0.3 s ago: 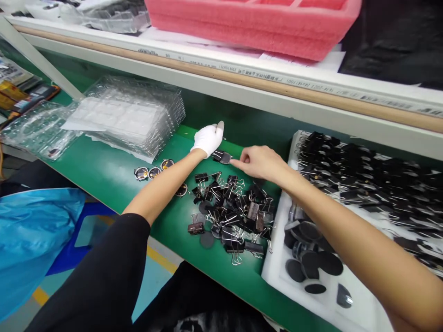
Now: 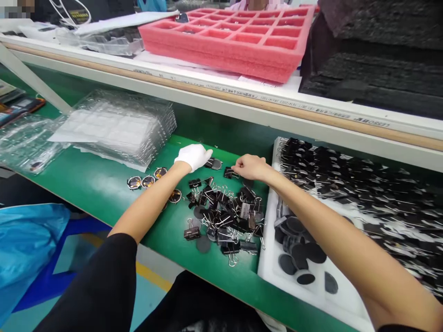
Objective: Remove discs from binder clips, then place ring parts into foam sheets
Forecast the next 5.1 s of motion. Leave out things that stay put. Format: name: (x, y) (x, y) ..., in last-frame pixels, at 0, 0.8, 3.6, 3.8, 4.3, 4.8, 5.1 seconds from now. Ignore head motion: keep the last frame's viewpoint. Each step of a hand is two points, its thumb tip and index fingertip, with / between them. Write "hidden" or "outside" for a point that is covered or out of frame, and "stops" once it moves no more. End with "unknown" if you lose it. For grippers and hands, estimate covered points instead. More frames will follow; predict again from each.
metal ring part with orange flex: hidden (159, 194) (159, 194) (159, 194) (158, 207) (164, 217) (181, 203)
black round disc: hidden hidden (334, 280) (334, 280) (316, 271) (291, 259) (271, 246)
left hand: (211, 151)/(201, 161) (217, 155)/(205, 167) (259, 215)/(254, 211) (183, 173)/(187, 158) (163, 217)/(155, 195) (167, 218)/(165, 209) (193, 203)/(186, 183)
right hand: (232, 168)/(238, 176) (234, 145)/(232, 148) (427, 298)/(429, 278) unknown

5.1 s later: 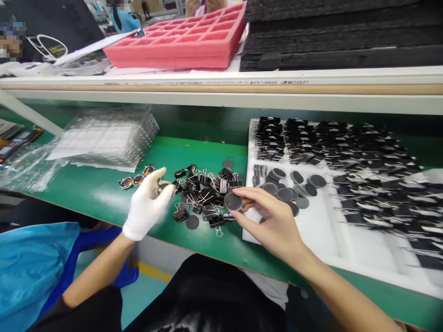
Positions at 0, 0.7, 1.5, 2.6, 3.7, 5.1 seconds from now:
metal ring part with orange flex: (163, 187) (243, 194) (190, 151) hidden hidden hidden
black round disc: (233, 201) (242, 192) (194, 151) (196, 155) (194, 155) (201, 157)
black binder clip: hidden hidden (223, 157) (205, 157) hidden hidden
black binder clip: hidden hidden hidden hidden (205, 167) (211, 159)
left hand: (173, 185)/(167, 171) (242, 199)/(252, 183) (195, 153)/(193, 147) (194, 160)/(195, 155) (192, 163)/(199, 150) (203, 163)/(198, 156)
right hand: (236, 210)/(232, 192) (242, 197)/(248, 178) (224, 150)/(222, 154) (206, 133)/(210, 136) (208, 159)/(210, 162) (213, 136)/(215, 139)

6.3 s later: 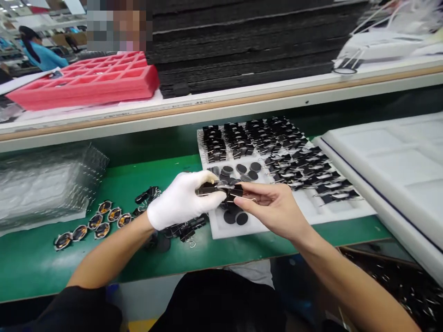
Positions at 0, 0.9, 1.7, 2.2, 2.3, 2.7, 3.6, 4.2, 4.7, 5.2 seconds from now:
black round disc: (223, 187) (310, 192) hidden hidden hidden hidden hidden hidden hidden hidden
black binder clip: (235, 192) (320, 191) hidden hidden hidden hidden hidden hidden hidden hidden
metal ring part with orange flex: (125, 220) (125, 220) (125, 220) (125, 220) (131, 215) (130, 199) (186, 190) (195, 190) (213, 180) (216, 187)
black round disc: hidden hidden hidden hidden (242, 199) (232, 196) (192, 186) (198, 190) (216, 177) (220, 183)
left hand: (222, 193)/(217, 191) (308, 198)/(292, 192) (235, 220)/(232, 206) (125, 233)/(122, 212) (135, 223)/(133, 210) (131, 203)/(130, 196) (186, 193)/(187, 182) (192, 194)/(193, 180) (80, 194)/(91, 183) (65, 250)/(55, 244)
right hand: (232, 200)/(228, 186) (316, 202)/(345, 201) (274, 208)/(273, 190) unknown

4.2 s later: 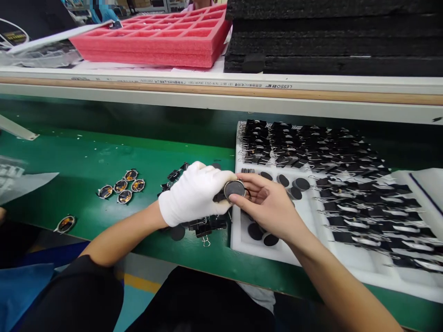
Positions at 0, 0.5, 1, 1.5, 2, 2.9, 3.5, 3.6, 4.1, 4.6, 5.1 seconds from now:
metal ring part with orange flex: (234, 191) (257, 184) (254, 192) (253, 198) (241, 198) (254, 184) (199, 152) (195, 151) (186, 157) (182, 157) (180, 156)
black round disc: (234, 190) (259, 182) (259, 189) (255, 195) (240, 195) (256, 183) (200, 151) (196, 152) (187, 157) (184, 157) (182, 156)
black binder clip: hidden hidden hidden (161, 187) (228, 183) (233, 182) (171, 156) (173, 156) (178, 162) stops
left hand: (225, 192)/(230, 176) (114, 156)/(125, 147) (91, 201)/(85, 192) (158, 188)/(149, 196) (219, 182)/(215, 189) (223, 182)/(204, 185) (178, 125)/(170, 141) (176, 125)/(171, 137) (178, 145)/(172, 137) (176, 149)/(171, 136) (175, 146)/(172, 137)
right hand: (232, 193)/(234, 176) (254, 184)/(253, 177) (252, 194)/(252, 184) (252, 195)/(249, 187) (236, 199)/(233, 192) (251, 181)/(253, 173) (197, 161)/(194, 151) (194, 161)/(191, 151) (186, 166)/(184, 157) (180, 167)/(179, 156) (177, 165)/(178, 157)

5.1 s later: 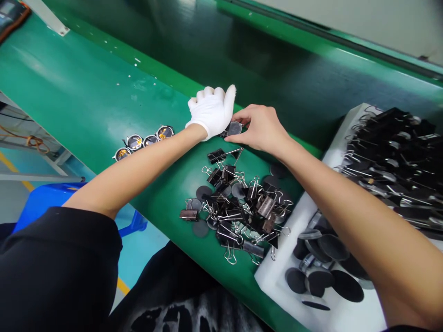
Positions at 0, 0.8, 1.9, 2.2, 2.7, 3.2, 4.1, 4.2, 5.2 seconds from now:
black round disc: (235, 128) (232, 130) (229, 132) (233, 135) (237, 139) (238, 140) outside outside outside
black binder clip: (224, 132) (222, 125) (221, 130) (223, 134) (228, 138) (229, 137) outside outside outside
black binder clip: hidden (244, 142) (247, 141) (248, 141) (248, 141) (251, 143) outside outside outside
left hand: (230, 106)/(230, 88) (227, 135)/(224, 123) (219, 140)/(216, 127) (221, 145)/(218, 132) (226, 148)/(223, 134) (234, 145)/(222, 142) outside outside outside
right hand: (223, 139)/(228, 126) (246, 141)/(247, 143) (261, 91)/(257, 102) (270, 94)/(263, 104) (273, 95)/(265, 106) (292, 73)/(260, 94) outside outside outside

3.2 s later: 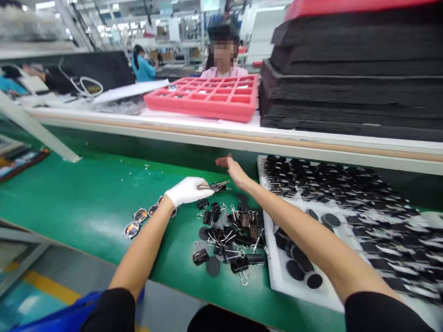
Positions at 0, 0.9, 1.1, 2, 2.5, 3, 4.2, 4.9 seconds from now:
black round disc: (215, 187) (392, 294) (440, 310) (436, 312) hidden hidden hidden hidden
black binder clip: (210, 187) (366, 280) (415, 302) (410, 304) hidden hidden hidden hidden
black binder clip: (222, 186) (419, 307) outside outside hidden hidden hidden hidden
handful of black discs: hidden hidden hidden (287, 234) (287, 234) (298, 238) (233, 195) (232, 198)
handful of black discs: hidden hidden hidden (333, 233) (305, 231) (318, 242) (265, 191) (251, 197)
left hand: (214, 190)/(207, 192) (378, 296)/(350, 269) (421, 314)/(380, 281) outside/(393, 323) (284, 257)/(280, 227) (304, 261)/(299, 231) (246, 192)/(243, 192) (243, 192)/(237, 195)
right hand: (224, 156)/(216, 164) (431, 315)/(437, 298) outside outside (304, 218)/(309, 207) (314, 238)/(309, 232) (262, 193)/(263, 195) (258, 191)/(245, 189)

